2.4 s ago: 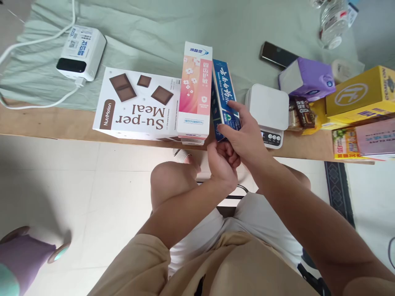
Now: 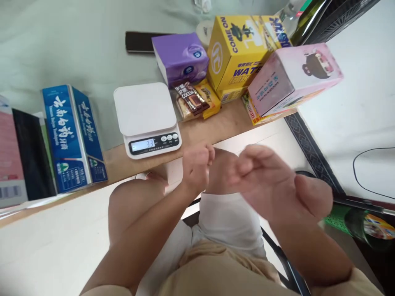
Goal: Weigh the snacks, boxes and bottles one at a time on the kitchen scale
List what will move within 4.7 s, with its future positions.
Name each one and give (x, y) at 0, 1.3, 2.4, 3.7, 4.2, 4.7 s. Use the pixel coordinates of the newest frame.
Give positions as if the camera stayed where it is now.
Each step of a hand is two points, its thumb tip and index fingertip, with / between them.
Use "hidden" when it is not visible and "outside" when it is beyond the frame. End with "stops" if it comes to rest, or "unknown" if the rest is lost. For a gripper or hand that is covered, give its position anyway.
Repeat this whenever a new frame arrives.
pink cartoon girl box: (295, 78) (215, 40) (143, 85) (144, 88) (175, 86) (157, 116)
right hand: (295, 181)/(246, 164) (270, 134)/(234, 55) (196, 133)/(182, 120) (171, 126)/(159, 92) (187, 129)/(179, 91) unknown

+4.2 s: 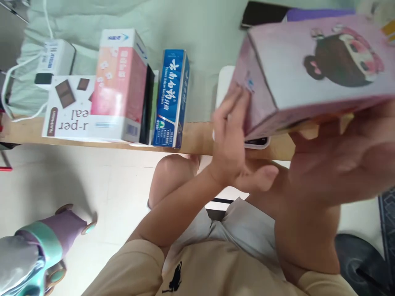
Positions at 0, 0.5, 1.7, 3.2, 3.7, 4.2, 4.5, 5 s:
pink cartoon girl box: (312, 76) (281, 114) hidden (198, 94) stops
brown cocoa snack packet: (305, 97) (305, 97) (305, 97) (305, 97) (305, 97) (324, 90) (333, 96) (254, 85)

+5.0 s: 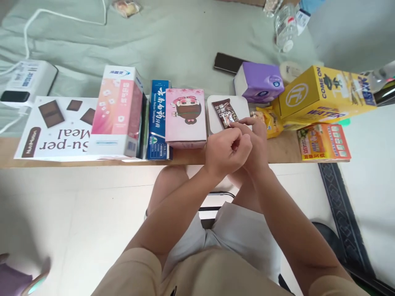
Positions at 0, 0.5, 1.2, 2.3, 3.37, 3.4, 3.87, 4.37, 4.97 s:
brown cocoa snack packet: (225, 113) (220, 114) (236, 109) (183, 75) (154, 127) stops
left hand: (247, 134)/(234, 151) (249, 133)/(247, 144) (241, 140)/(243, 120) (172, 117)/(177, 100) unknown
right hand: (234, 134)/(229, 124) (258, 128)/(252, 121) (247, 120)/(241, 112) (229, 162)/(216, 131) (228, 152)/(222, 143) (229, 153)/(223, 145) (231, 156)/(225, 144) (225, 153)/(217, 143) (263, 132)/(259, 117)

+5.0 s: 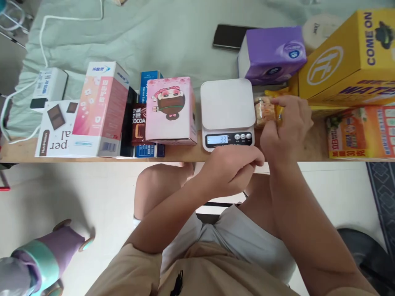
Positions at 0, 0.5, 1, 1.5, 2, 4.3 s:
clear-wrapped pastry snack: (265, 110) (265, 125) (265, 135) (229, 110) (137, 109) (137, 109)
left hand: (245, 162)/(257, 174) (229, 158)/(238, 170) (218, 158)/(227, 169) (213, 154)/(224, 156) (208, 189)/(218, 164) outside
right hand: (269, 125)/(265, 105) (256, 140)/(260, 119) (257, 147)/(264, 128) (221, 126)/(226, 103) (261, 123)/(258, 109) (129, 136)/(137, 124)

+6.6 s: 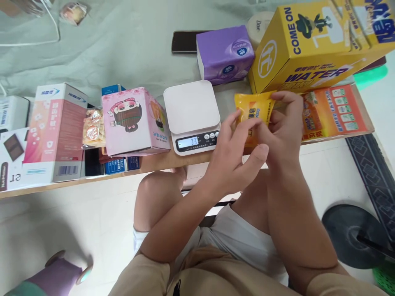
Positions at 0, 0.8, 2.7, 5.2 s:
yellow soap packet: (254, 113) (195, 105) (197, 84) (82, 123)
left hand: (264, 144)/(259, 122) (200, 113)/(195, 101) (135, 113)/(175, 83) (334, 145)/(324, 142)
right hand: (253, 123)/(268, 100) (199, 117)/(196, 99) (189, 124)/(183, 120) outside

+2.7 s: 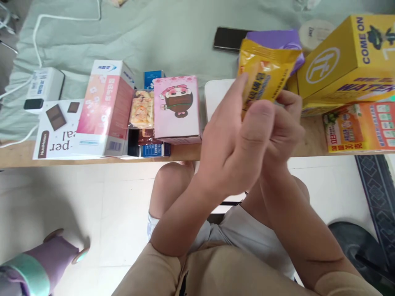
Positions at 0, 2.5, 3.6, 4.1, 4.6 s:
yellow soap packet: (265, 76) (135, 99) stops
orange soap multipack: (360, 128) (360, 128) hidden (242, 84) (249, 74)
left hand: (257, 88)/(275, 67) outside/(384, 149) unknown
right hand: (253, 113)/(246, 109) outside unknown

